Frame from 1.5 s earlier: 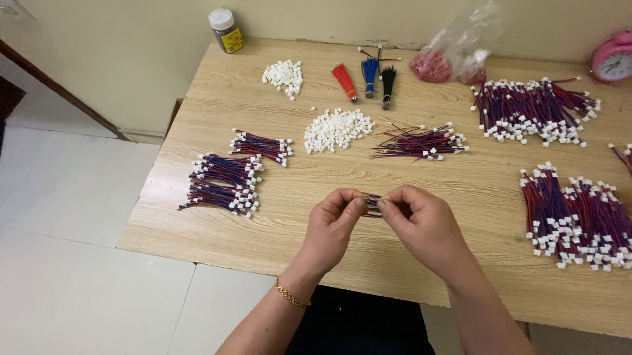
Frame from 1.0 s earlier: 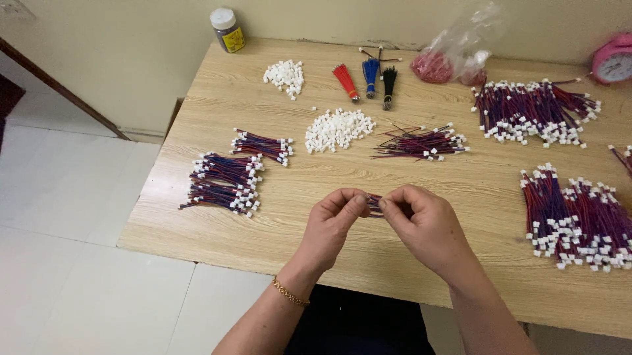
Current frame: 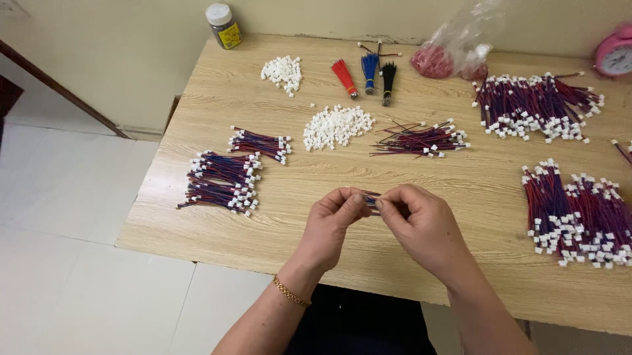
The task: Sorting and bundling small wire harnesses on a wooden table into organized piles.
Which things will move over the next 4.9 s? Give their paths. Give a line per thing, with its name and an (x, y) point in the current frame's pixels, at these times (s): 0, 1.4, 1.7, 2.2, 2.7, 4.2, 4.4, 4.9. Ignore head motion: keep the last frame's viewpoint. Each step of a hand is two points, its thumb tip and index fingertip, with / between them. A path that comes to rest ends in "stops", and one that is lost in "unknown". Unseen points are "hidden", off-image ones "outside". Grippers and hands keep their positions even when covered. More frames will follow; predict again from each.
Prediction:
red, blue and black wire harness: (371, 200) (368, 199) (369, 199) (386, 193) (380, 188) (374, 204) stops
left hand: (362, 196)/(366, 196) (357, 198)/(361, 199) (360, 199)/(362, 198) (359, 204)/(362, 201) (332, 151)/(333, 144) (349, 197)/(358, 192) (350, 201)/(359, 199) (355, 205)/(364, 203)
right hand: (383, 204)/(380, 207) (378, 204)/(373, 206) (377, 204)/(372, 206) (391, 194)/(388, 194) (383, 194)/(379, 196) (381, 213)/(378, 213) stops

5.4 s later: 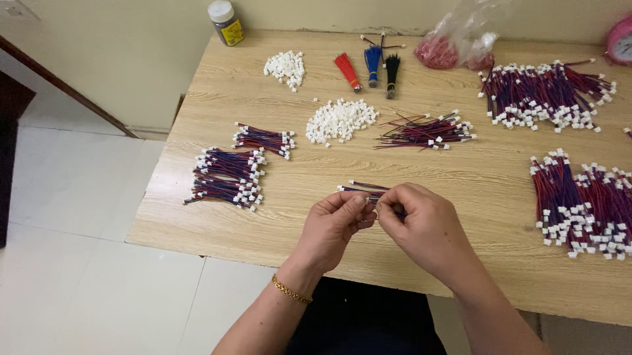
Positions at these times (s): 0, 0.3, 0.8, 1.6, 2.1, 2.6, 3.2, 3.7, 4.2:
red, blue and black wire harness: (377, 200) (376, 201) (372, 197) (369, 190) (363, 194) (370, 195) (370, 193) stops
small white plastic connector: (367, 199) (367, 200) (363, 196) (353, 188) (354, 192) (359, 195) (363, 195) (356, 185) (344, 185)
left hand: (361, 198)/(366, 198) (363, 198)/(367, 199) (362, 192)/(366, 194) (347, 186)/(354, 186) (347, 191)/(355, 189) (353, 194)/(360, 190) (361, 193)/(366, 188) (356, 186)/(358, 182) (343, 189)/(344, 183)
right hand: (381, 205)/(382, 208) (378, 205)/(380, 210) (378, 203)/(376, 203) (380, 192)/(373, 187) (364, 203)/(361, 201) (375, 197)/(376, 204) (372, 194)/(377, 199) (394, 177)/(390, 167) (426, 135)/(434, 138)

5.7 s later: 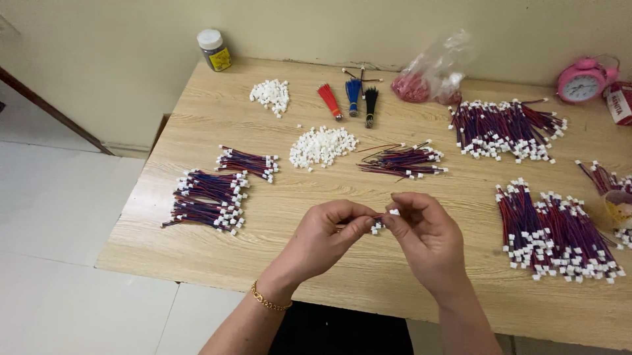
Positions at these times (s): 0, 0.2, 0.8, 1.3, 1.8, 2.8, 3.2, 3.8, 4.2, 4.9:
red, blue and black wire harness: (378, 216) (381, 211) (359, 214) (360, 210) (362, 209) (357, 212) (353, 208) (352, 211) (360, 206) (354, 204)
left hand: (372, 221)/(379, 221) (357, 215)/(360, 214) (358, 219)/(357, 220) (356, 211)/(355, 207) (352, 204)/(356, 208) (346, 206)/(351, 207) (343, 211)/(344, 208) (339, 203)/(344, 203) (312, 173)/(310, 166) (332, 190)/(342, 196)
right hand: (388, 220)/(395, 201) (419, 205)/(432, 187) (364, 217)/(361, 218) (368, 211)/(366, 217) (365, 212)/(364, 217) (362, 214)/(361, 220) (360, 212)/(358, 214) (356, 214)/(356, 217) (361, 208)/(361, 210) (357, 204)/(357, 207)

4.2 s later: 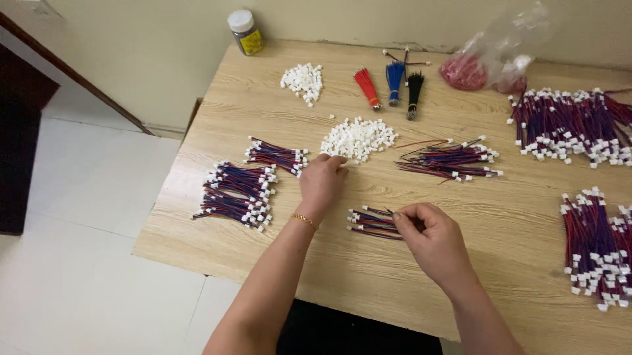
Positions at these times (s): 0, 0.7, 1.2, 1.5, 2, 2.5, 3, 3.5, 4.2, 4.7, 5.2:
red, blue and black wire harness: (397, 215) (392, 217) (392, 229) (395, 233) (397, 236) (397, 236) (395, 237) (390, 229) stops
small white plastic connector: hidden (375, 205) (379, 225) (382, 228) (386, 231) (386, 232) (385, 232) (383, 226) stops
left hand: (345, 171)/(344, 162) (368, 197)/(378, 204) (374, 215)/(385, 222) (377, 218)/(387, 225) (384, 222)/(390, 225) (384, 223)/(390, 225) (382, 222)/(389, 224) (381, 220)/(388, 223) (377, 211)/(385, 216) stops
right hand: (399, 220)/(398, 221) (396, 219)/(396, 222) (399, 237)/(400, 243) (401, 243)/(402, 250) (404, 245)/(407, 254) (405, 245)/(407, 253) (396, 244)/(399, 251) (394, 237)/(393, 239) (389, 239)/(387, 232) (396, 234)/(400, 242) (399, 230)/(402, 238)

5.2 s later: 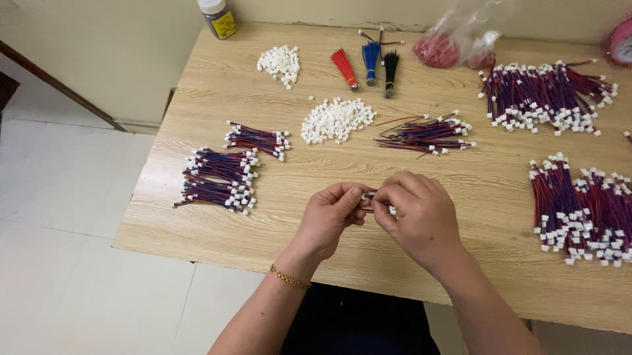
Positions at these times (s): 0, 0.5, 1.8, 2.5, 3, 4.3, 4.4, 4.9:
red, blue and black wire harness: hidden hidden (411, 139) (401, 188) (405, 192) (376, 194) (376, 194) (370, 191)
left hand: (361, 187)/(368, 190) (361, 185)/(366, 187) (365, 166)/(362, 144) (399, 198)/(408, 183) (389, 198)/(395, 196) (368, 192)/(368, 191) (368, 193)/(368, 192) (364, 190)/(364, 189)
right hand: (379, 197)/(382, 204) (368, 190)/(374, 195) (430, 146)/(437, 133) (406, 187)/(415, 174) (425, 187)/(427, 176) (388, 195)/(384, 198) (388, 193)/(383, 196) (376, 191)/(375, 191)

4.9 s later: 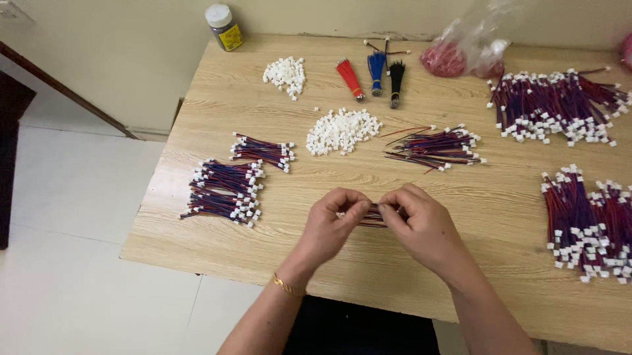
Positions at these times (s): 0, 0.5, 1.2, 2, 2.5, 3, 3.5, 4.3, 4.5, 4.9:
red, blue and black wire harness: (375, 205) (384, 181) (376, 199) (378, 226) (378, 226) (378, 225) (370, 215) stops
small white plastic connector: hidden hidden (362, 196) (364, 222) (367, 223) (369, 223) (362, 216) stops
left hand: (368, 205)/(369, 203) (349, 156)/(341, 153) (360, 200)/(361, 189) (361, 228)/(363, 216) (364, 229)/(366, 217) (366, 225)/(368, 216) (362, 219)/(364, 210) (358, 214)/(360, 206) (356, 213)/(358, 206) (360, 217)/(362, 209)
right hand: (381, 206)/(380, 206) (386, 185)/(386, 185) (380, 202)/(382, 204) (381, 233)/(383, 236) (383, 232)/(387, 235) (380, 229)/(383, 233) (376, 222)/(373, 224) (373, 224)/(368, 222) (371, 228)/(373, 229) (378, 221)/(384, 228)

